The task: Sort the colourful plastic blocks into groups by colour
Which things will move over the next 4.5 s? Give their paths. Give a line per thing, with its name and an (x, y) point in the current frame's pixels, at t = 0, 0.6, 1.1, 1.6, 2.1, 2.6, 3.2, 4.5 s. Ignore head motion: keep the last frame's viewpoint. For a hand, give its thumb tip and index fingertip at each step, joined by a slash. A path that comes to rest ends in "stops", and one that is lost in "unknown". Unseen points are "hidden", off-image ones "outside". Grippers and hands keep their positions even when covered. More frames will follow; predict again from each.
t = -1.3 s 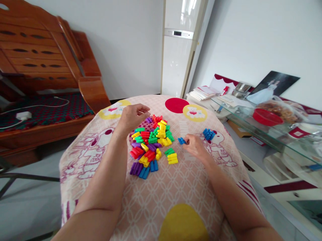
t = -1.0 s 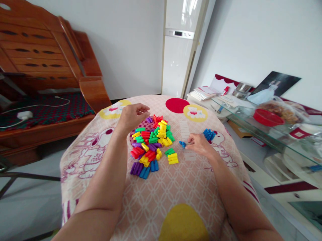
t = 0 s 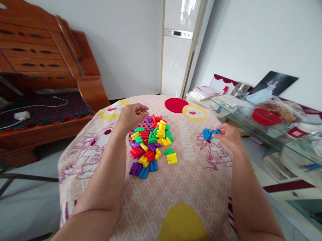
left hand: (148, 114)/(148, 110) (144, 113)/(143, 110) (144, 133)/(145, 132) (148, 130)/(155, 130) (149, 136)/(154, 126) (136, 132)/(138, 129) (150, 131)/(151, 129) (169, 131)/(170, 129)
right hand: (212, 135)/(214, 131) (210, 139)/(214, 137) (195, 136)/(197, 141) (189, 141)/(192, 146) (188, 141)/(191, 146) (188, 141)/(191, 147) (187, 141)/(190, 147) (199, 130)/(199, 131)

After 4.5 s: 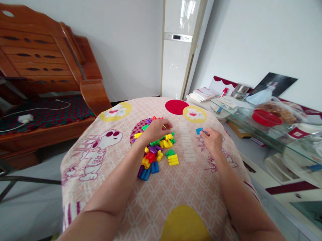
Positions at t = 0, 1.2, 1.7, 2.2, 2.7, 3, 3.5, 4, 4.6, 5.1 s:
blue plastic block: hidden hidden hidden hidden (136, 157) (136, 157) (155, 147) (174, 137) (209, 138) (206, 136)
left hand: (171, 132)/(171, 130) (150, 136)/(156, 135) (145, 138)/(149, 135) (137, 123)/(137, 121) (134, 124)/(135, 121) (132, 128)/(134, 126) stops
right hand: (200, 132)/(200, 133) (201, 134)/(202, 133) (200, 134)/(201, 135) (147, 179)/(139, 167) (153, 157)/(150, 148) (143, 165)/(139, 163) (133, 155)/(134, 156) (173, 141)/(170, 135) (210, 139)/(211, 142) (207, 138)/(208, 139)

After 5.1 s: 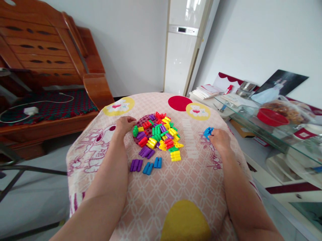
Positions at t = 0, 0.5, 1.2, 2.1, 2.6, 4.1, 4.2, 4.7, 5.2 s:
blue plastic block: (148, 168) (148, 168) (182, 139) hidden hidden hidden hidden hidden hidden
left hand: (135, 123)/(136, 122) (135, 123)/(136, 122) (136, 123)/(136, 122) (136, 123)/(136, 122) (136, 123)/(136, 122) (153, 132)/(157, 128) (146, 128)/(151, 125) (139, 125)/(141, 122) (165, 128)/(171, 125)
right hand: (210, 135)/(211, 137) (154, 165)/(154, 163) (186, 139)/(183, 138) (179, 144)/(179, 146) (163, 162)/(165, 164) (199, 137)/(197, 138) (199, 137)/(196, 138) (179, 145)/(174, 141) (184, 140)/(181, 138)

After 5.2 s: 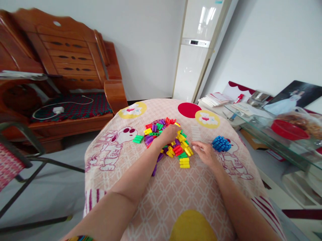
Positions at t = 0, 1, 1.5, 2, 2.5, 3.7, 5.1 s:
yellow plastic block: (182, 137) (191, 139) (201, 136) (197, 131) stops
yellow plastic block: hidden hidden (192, 145) (192, 145) (195, 145) (196, 143) (198, 133)
left hand: (175, 133)/(180, 131) (186, 139)/(187, 136) (188, 144)/(193, 141) (184, 140)/(187, 140) (191, 147)/(194, 143) (183, 137)/(178, 140) (183, 138)/(179, 140)
right hand: (194, 147)/(190, 144) (191, 143)/(189, 144) (201, 137)/(200, 139) (198, 136)/(198, 136) (194, 147)/(193, 146) (202, 141)/(197, 141) (202, 130)/(199, 131)

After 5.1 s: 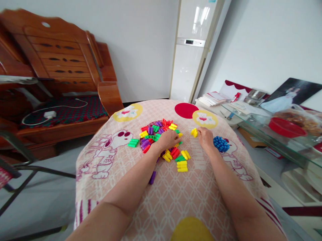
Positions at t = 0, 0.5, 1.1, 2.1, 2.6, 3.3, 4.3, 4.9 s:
yellow plastic block: (173, 127) (173, 127) (173, 127) (182, 135) (193, 133) (193, 134) hidden hidden
yellow plastic block: (168, 156) (168, 156) (168, 156) (168, 156) (168, 156) (168, 156) (193, 144) (189, 141)
left hand: (181, 140)/(177, 142) (174, 132)/(173, 132) (172, 134)/(175, 132) (174, 134)/(177, 131) (140, 131)/(142, 131) (141, 135)/(143, 132) stops
right hand: (199, 131)/(196, 132) (188, 135)/(184, 132) (186, 138)/(182, 137) (187, 135)/(187, 137) (196, 135)/(196, 136) (194, 135)/(195, 135) (193, 141)/(192, 142) (189, 138)/(190, 141)

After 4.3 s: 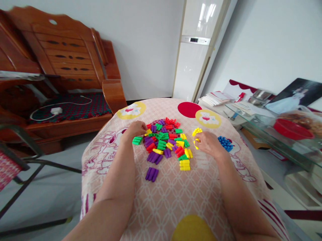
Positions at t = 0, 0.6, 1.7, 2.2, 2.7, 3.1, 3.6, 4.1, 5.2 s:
yellow plastic block: (196, 143) (192, 140) (194, 135) hidden hidden hidden hidden hidden hidden
yellow plastic block: (188, 153) (188, 153) (188, 153) (188, 153) (199, 139) (203, 138) (201, 135) hidden hidden
yellow plastic block: (185, 165) (185, 165) (185, 165) (185, 165) (185, 165) (185, 165) (185, 165) (185, 165) (198, 143)
right hand: (196, 140)/(194, 141) (192, 137)/(192, 140) (195, 136)/(197, 137) (190, 143)/(193, 147) (199, 143)/(197, 138) (208, 139)/(205, 135) (204, 138)/(200, 132) unknown

